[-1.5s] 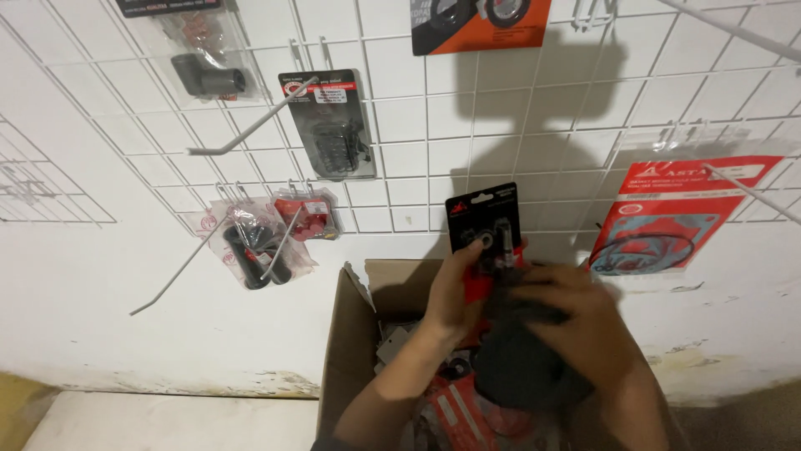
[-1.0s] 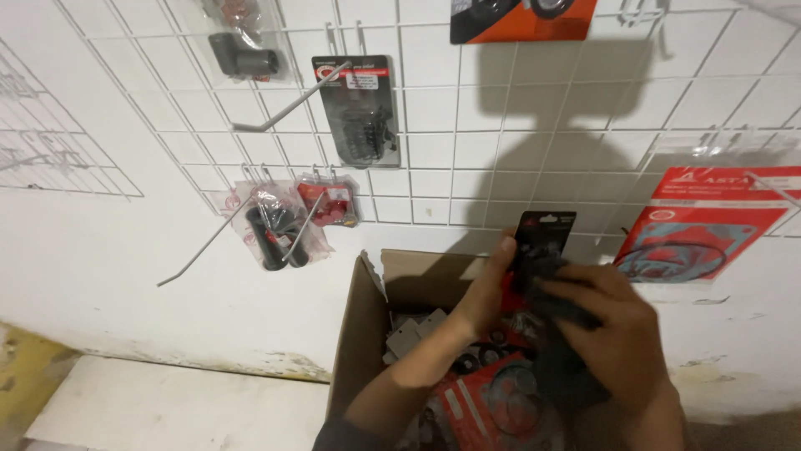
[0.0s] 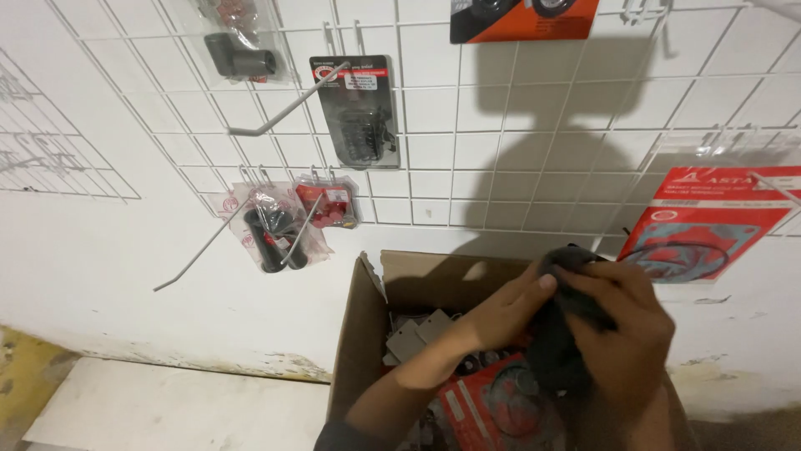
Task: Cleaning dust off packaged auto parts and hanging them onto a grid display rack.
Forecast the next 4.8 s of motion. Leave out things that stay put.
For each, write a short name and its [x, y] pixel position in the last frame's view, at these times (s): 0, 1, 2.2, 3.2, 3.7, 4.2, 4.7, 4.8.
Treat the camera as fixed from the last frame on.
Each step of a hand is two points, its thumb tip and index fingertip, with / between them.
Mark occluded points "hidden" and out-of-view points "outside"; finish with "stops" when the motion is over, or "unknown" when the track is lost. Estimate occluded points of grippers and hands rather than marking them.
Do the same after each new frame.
black and red blister pack of parts: [549, 270] [552, 267] [549, 287] [544, 266] [502, 242] [502, 237] [494, 243] [504, 249]
dark grey and yellow cleaning cloth: [561, 323] [562, 321] [584, 307] [552, 333] [520, 297] [553, 328] [546, 408] [546, 408]
left hand: [548, 281]/[570, 255] [535, 257]/[548, 246] [527, 258]/[564, 269] [531, 259]/[548, 245] [461, 225]/[522, 220] [465, 225]/[486, 204] [459, 230]/[475, 209] [468, 235]/[484, 206]
right hand: [566, 309]/[567, 275] [565, 295]/[561, 276] [588, 301]/[590, 264] [551, 329]/[537, 307] [511, 335]/[494, 309] [548, 318]/[530, 290] [513, 362]/[501, 316] [530, 340]/[524, 298]

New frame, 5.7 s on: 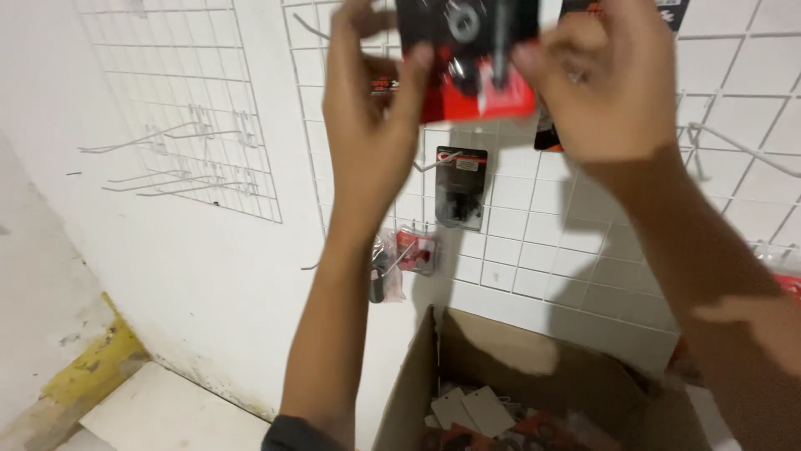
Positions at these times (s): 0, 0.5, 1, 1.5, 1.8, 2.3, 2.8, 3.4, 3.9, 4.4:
black and red blister pack of parts: [468, 44] outside outside outside [448, 11] [444, 5] hidden hidden hidden hidden
red ASTA gasket pack with white back: [539, 446] [539, 446] [539, 446] [539, 446] [539, 446] [539, 446] [539, 446] [539, 446] [539, 446] outside
right hand: [522, 59]/outside outside outside [484, 8]/outside [496, 13]/[496, 23] [498, 23]/[487, 1] [520, 187]/[499, 147] [514, 405]/[515, 394] outside/[543, 446] [565, 437]/[566, 402]

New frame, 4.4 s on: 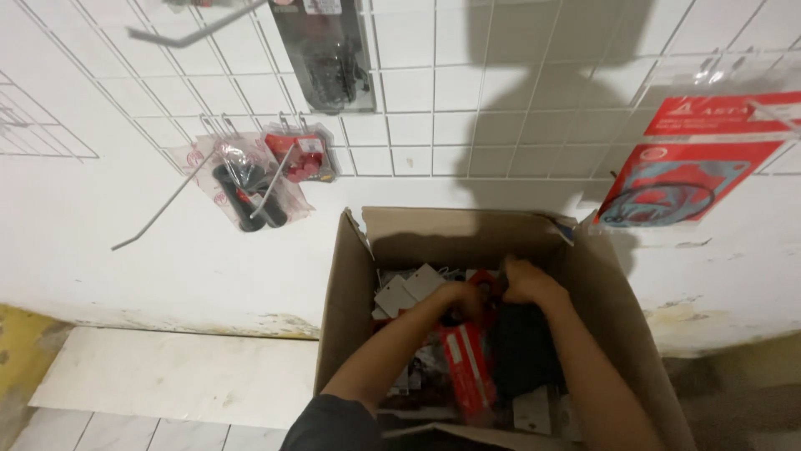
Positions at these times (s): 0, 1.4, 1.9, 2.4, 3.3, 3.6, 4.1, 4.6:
dark grey and yellow cleaning cloth: [523, 351] [614, 210] [520, 191] [552, 183] [515, 191] [556, 175] [522, 186] [489, 208]
red ASTA gasket pack with white back: [468, 366] [484, 201] [489, 210] [488, 218] [553, 217] [491, 200] [472, 189] [495, 181]
left hand: [474, 317]/[475, 306] [459, 172]/[478, 172] [471, 159]/[495, 170] [472, 163]/[519, 143] [484, 161]/[525, 167] [442, 131]/[516, 148] [405, 123]/[495, 123] [417, 138]/[487, 127]
right hand: [507, 300]/[509, 268] [656, 192]/[693, 154] [487, 220]/[541, 165] [528, 181]/[585, 129] [490, 214]/[528, 158] [518, 196]/[549, 151] [487, 221]/[502, 173] [465, 235]/[475, 189]

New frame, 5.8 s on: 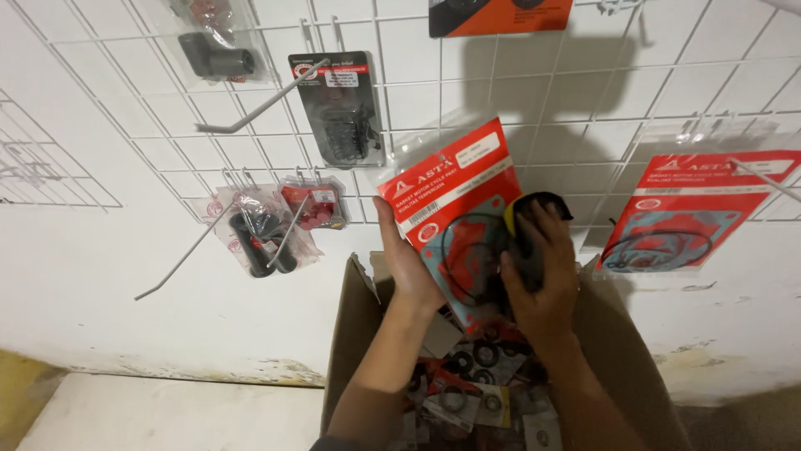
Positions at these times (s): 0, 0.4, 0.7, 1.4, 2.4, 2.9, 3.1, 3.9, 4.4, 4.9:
dark grey and yellow cleaning cloth: [528, 244] [524, 245] [487, 269] [490, 265] [482, 277] [510, 256] [563, 224] [561, 227] [559, 227] [556, 287]
red ASTA gasket pack with white back: [461, 225] [446, 217] [457, 212] [513, 236] [478, 218] [523, 246] [513, 261] [516, 270] [511, 265] [461, 233]
left hand: [367, 198]/[428, 189] [353, 200]/[407, 184] [356, 204]/[405, 191] [437, 198]/[482, 203] [386, 202]/[447, 196] [456, 209]/[501, 213] [467, 203]/[514, 210] [487, 196]/[535, 212] [467, 195]/[512, 207] [379, 182]/[413, 184]
right hand: [496, 258]/[510, 221] [495, 271]/[503, 236] [464, 312]/[467, 269] [464, 302]/[468, 255] [462, 319]/[470, 268] [490, 269]/[498, 240] [540, 237]/[566, 201] [546, 239]/[567, 199] [542, 231]/[567, 196] [512, 286]/[530, 242]

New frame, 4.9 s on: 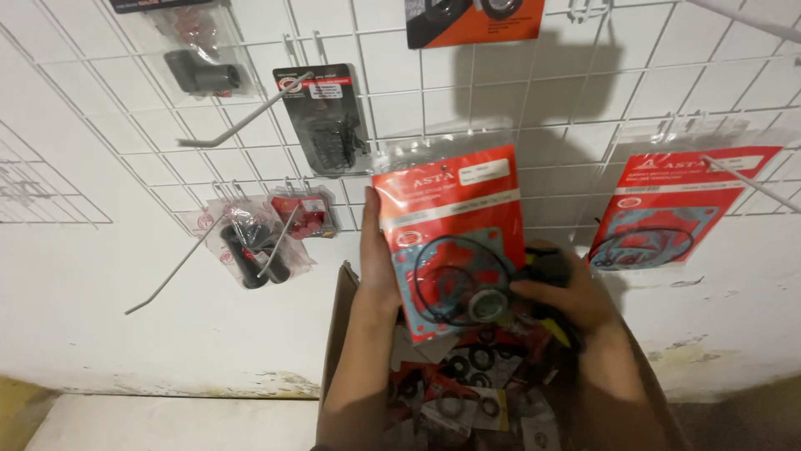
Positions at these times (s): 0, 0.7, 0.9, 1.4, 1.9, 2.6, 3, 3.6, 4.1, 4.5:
dark grey and yellow cleaning cloth: [546, 291] [498, 323] [527, 269] [541, 261] [550, 259] [545, 259] [524, 262] [542, 260] stops
red ASTA gasket pack with white back: [451, 241] [443, 217] [472, 238] [509, 261] [513, 272] [504, 264] [494, 278] [513, 292] [505, 287] [510, 285]
left hand: [368, 193]/[402, 194] [432, 246]/[443, 231] [431, 231]/[477, 208] [446, 249]/[506, 240] [459, 236]/[507, 246] [446, 233]/[497, 238] [437, 222]/[504, 230] [480, 231]/[524, 244] [461, 237]/[528, 226] [461, 240]/[518, 207]
right hand: [503, 291]/[519, 247] [489, 344]/[475, 299] [503, 291]/[517, 249] [516, 278]/[537, 231] [525, 276]/[543, 227] [527, 274]/[539, 231] [504, 290]/[515, 241] [524, 278]/[540, 229] stops

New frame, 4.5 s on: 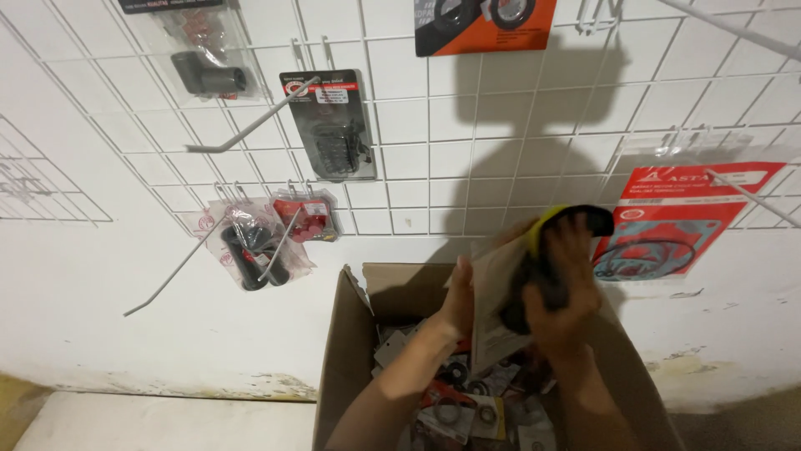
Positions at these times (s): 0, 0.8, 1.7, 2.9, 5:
dark grey and yellow cleaning cloth: [548, 266] [489, 275] [542, 290] [453, 305] [464, 297]
red ASTA gasket pack with white back: [511, 291] [477, 250] [467, 258] [461, 211] [500, 236]
left hand: [464, 245]/[520, 214] [395, 221]/[455, 195] [361, 234]/[428, 203] [432, 267]/[429, 237] [462, 270]/[443, 238]
right hand: [521, 281]/[540, 238] [469, 310]/[473, 263] [525, 271]/[546, 244] [450, 355]/[438, 302] [469, 329]/[446, 306]

